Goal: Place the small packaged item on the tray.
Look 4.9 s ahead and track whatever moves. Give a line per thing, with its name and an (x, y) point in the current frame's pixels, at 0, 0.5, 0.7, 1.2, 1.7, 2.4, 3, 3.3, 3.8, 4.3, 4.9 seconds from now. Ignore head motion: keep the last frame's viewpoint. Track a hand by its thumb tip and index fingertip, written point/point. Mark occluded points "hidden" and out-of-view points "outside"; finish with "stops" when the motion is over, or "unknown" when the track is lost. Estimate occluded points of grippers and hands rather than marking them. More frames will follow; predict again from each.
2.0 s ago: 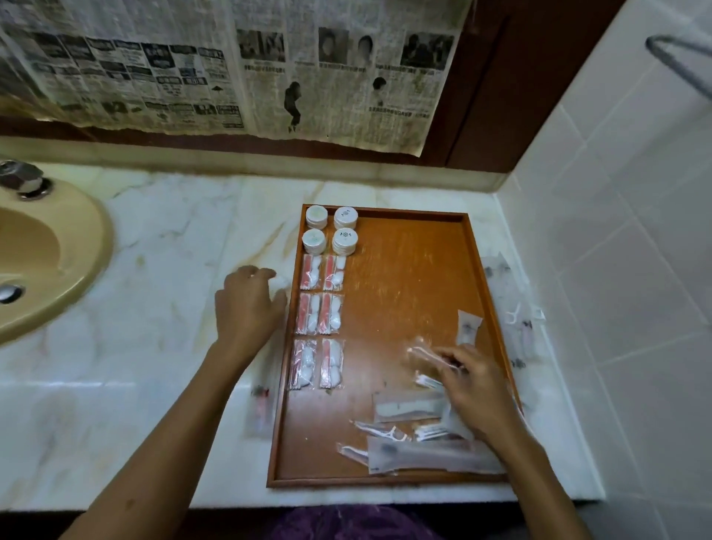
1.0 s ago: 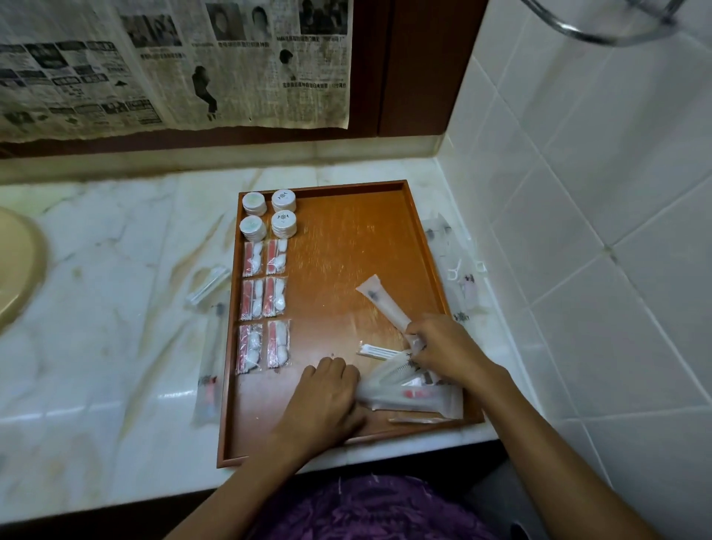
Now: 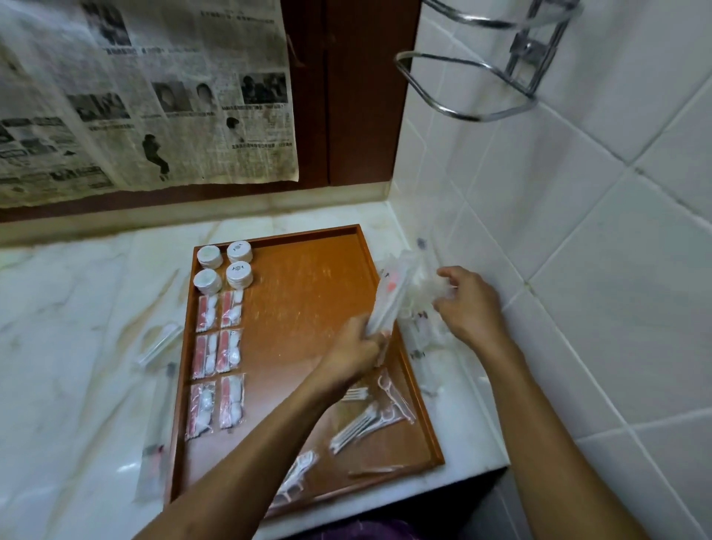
long frosted amenity packet: (392, 295) (421, 309) (421, 309) (421, 309) (421, 309) (421, 309) (421, 309) hidden hidden hidden hidden
bunch of frosted amenity packets: (423, 289) (405, 308) (405, 308) (405, 308) (405, 308) (405, 308) (405, 308) hidden hidden hidden hidden
wrapped white floss pick: (395, 395) (395, 395) (388, 383) (370, 414) (347, 431) (384, 469) (377, 456) (387, 350) hidden hidden hidden
bunch of wrapped floss picks and swabs: (296, 473) (296, 473) (296, 473) (296, 473) (302, 474) (308, 486) (291, 459) (197, 360) (184, 320) (162, 334) (157, 339)
left hand: (389, 329)/(391, 327) (372, 381)/(360, 367) (359, 428)/(342, 396) (296, 423)/(296, 423) (290, 467)/(281, 453) (304, 508)/(292, 491) (291, 467)/(272, 478) (198, 373)/(182, 391) (182, 329)/(157, 338) (125, 339)/(137, 349) (104, 387)/(120, 381)
right hand: (437, 303)/(438, 272) (422, 356)/(412, 338) (394, 386)/(386, 376) (377, 408)/(351, 387) (334, 432)/(326, 421) (359, 483)/(364, 473) (366, 446)/(357, 450) (373, 340)/(373, 338) (407, 298)/(405, 280) (326, 293)/(322, 276) (169, 330)/(161, 330)

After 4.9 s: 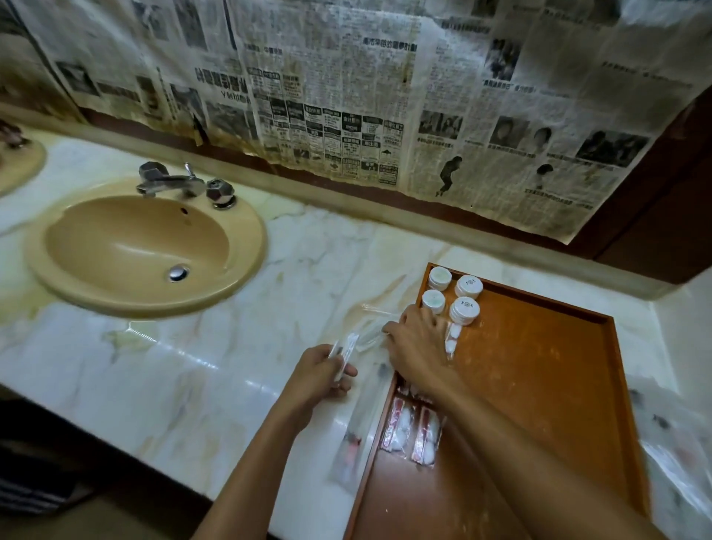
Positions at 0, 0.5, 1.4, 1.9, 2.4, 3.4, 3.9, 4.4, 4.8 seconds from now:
small cotton swab packet: hidden (372, 377) (474, 500) (461, 503) (419, 492) (403, 470) stops
small cotton swab packet: (345, 356) (364, 383) (420, 502) (414, 512) (413, 518) (412, 507) (409, 505) (406, 495) (406, 493)
left hand: (339, 360)/(351, 362) (367, 369)/(381, 383) (404, 526)/(413, 500) (380, 523)/(380, 525) (390, 513)/(396, 511) (391, 512)/(378, 506) (388, 509)/(376, 502) (384, 507)/(378, 498) (383, 499)/(378, 491)
right hand: (394, 335)/(384, 329) (378, 347)/(388, 376) (502, 503)/(509, 503) (486, 523)/(486, 498) (447, 506)/(445, 494) (427, 494)/(425, 486) (431, 489)/(427, 482) (424, 514)/(424, 511) (426, 513)/(424, 508)

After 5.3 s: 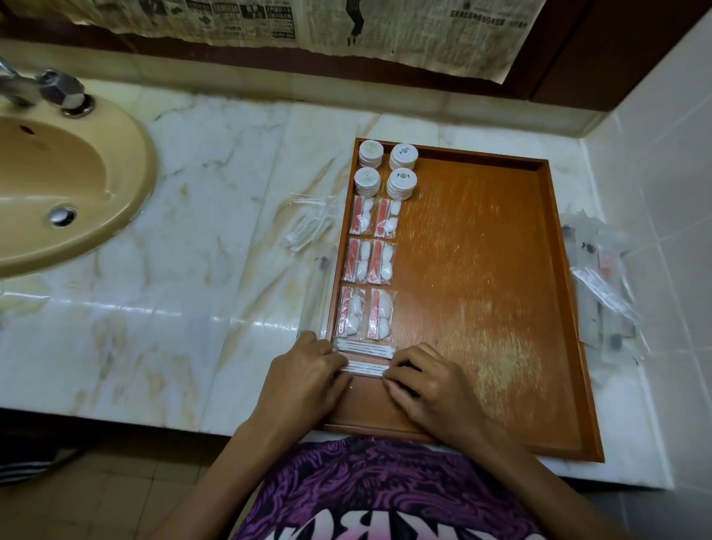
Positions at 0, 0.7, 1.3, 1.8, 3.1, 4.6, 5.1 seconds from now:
small cotton swab packet: hidden hidden hidden (303, 229) (299, 208) (372, 391) (366, 387)
small cotton swab packet: hidden hidden (314, 222) (283, 209) (272, 191) (363, 410) (362, 409)
left hand: (350, 378)/(341, 374) (299, 223)/(291, 222) (314, 225)/(311, 226) (263, 207)/(267, 223) (260, 201)/(262, 198) (341, 400)/(333, 403) (343, 395)/(339, 397)
right hand: (388, 378)/(388, 375) (424, 283)/(430, 269) (423, 282)/(428, 271) (423, 284)/(427, 272) (317, 201)/(318, 204) (407, 403)/(403, 392) (398, 403)/(394, 387)

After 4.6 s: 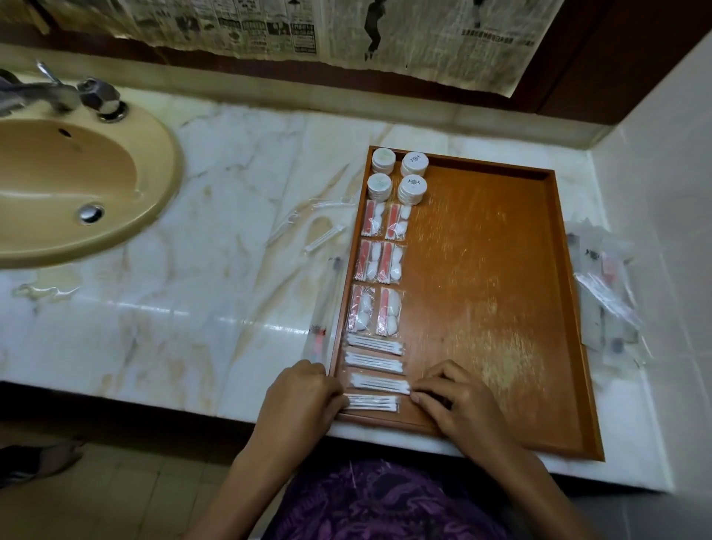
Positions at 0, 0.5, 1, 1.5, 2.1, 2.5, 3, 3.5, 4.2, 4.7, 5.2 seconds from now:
small cotton swab packet: (326, 237) (326, 237) (326, 237) (326, 237) (326, 237) (325, 238) (316, 224) (385, 373) (382, 413) (378, 406) (377, 403)
left hand: (351, 391)/(342, 394) (352, 386)/(348, 389) (349, 382)/(350, 389) (344, 399)/(338, 403) (355, 372)/(346, 376) (318, 251)/(312, 238) (298, 235)/(303, 244) (369, 374)/(365, 377) (375, 417)/(366, 420) (378, 418)/(361, 427) (353, 406)/(347, 408)
right hand: (413, 397)/(409, 386) (404, 397)/(401, 381) (403, 392)/(397, 380) (400, 399)/(397, 396) (400, 395)/(399, 388) (436, 335)/(445, 311) (438, 332)/(446, 306) (438, 334)/(445, 308) (439, 334)/(446, 307) (438, 336)/(446, 306) (442, 341)/(443, 322)

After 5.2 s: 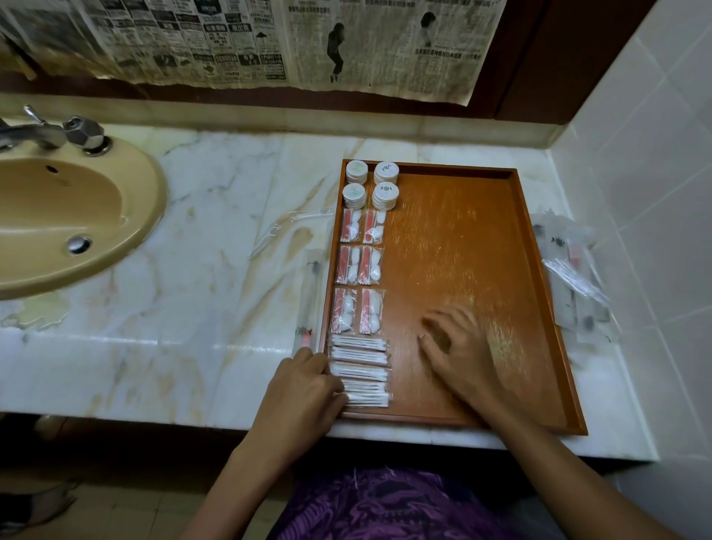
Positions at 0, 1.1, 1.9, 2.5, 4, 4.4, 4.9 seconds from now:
small cotton swab packet: (365, 400) (375, 371) (368, 405) (350, 399) (357, 401) stops
left hand: (341, 402)/(335, 405) (340, 392)/(342, 384) (322, 375)/(325, 368) (327, 377)/(328, 369) (334, 358)/(331, 362) (335, 368)/(330, 364) (337, 370)/(331, 370)
right hand: (423, 334)/(423, 316) (393, 348)/(382, 358) (383, 402)/(376, 395) (361, 393)/(362, 399) (385, 370)/(382, 366) (385, 380)/(382, 372) (382, 385)/(381, 385)

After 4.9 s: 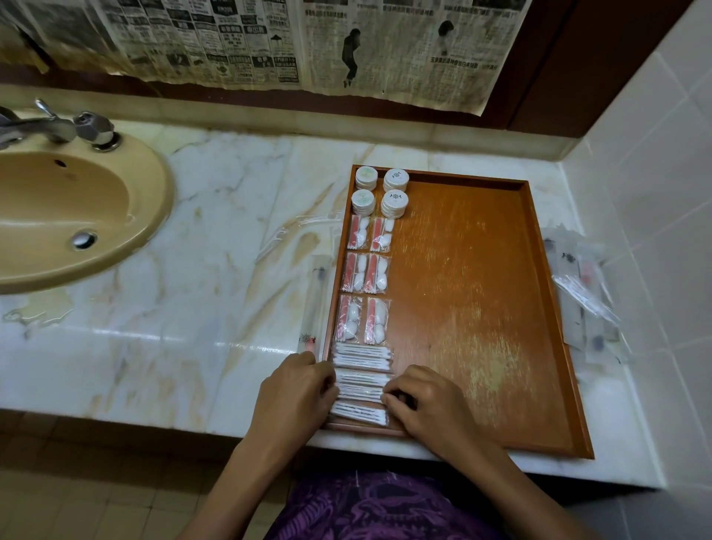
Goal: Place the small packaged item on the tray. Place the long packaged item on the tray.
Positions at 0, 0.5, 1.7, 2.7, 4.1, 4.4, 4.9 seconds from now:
long frosted toothbrush packet: (315, 314) (315, 314) (316, 307) (303, 299) (476, 298) (474, 298) (484, 291)
left hand: (340, 380)/(333, 380) (340, 393)/(332, 381) (313, 329)/(311, 330) (301, 286)/(293, 280) (428, 275)/(427, 272) (449, 274)/(442, 275) (444, 287)/(449, 286)
right hand: (385, 398)/(383, 397) (375, 415)/(378, 383) (419, 334)/(421, 324) (430, 329)/(428, 316) (527, 313)/(519, 313) (526, 309)/(519, 309) (556, 294)/(545, 294)

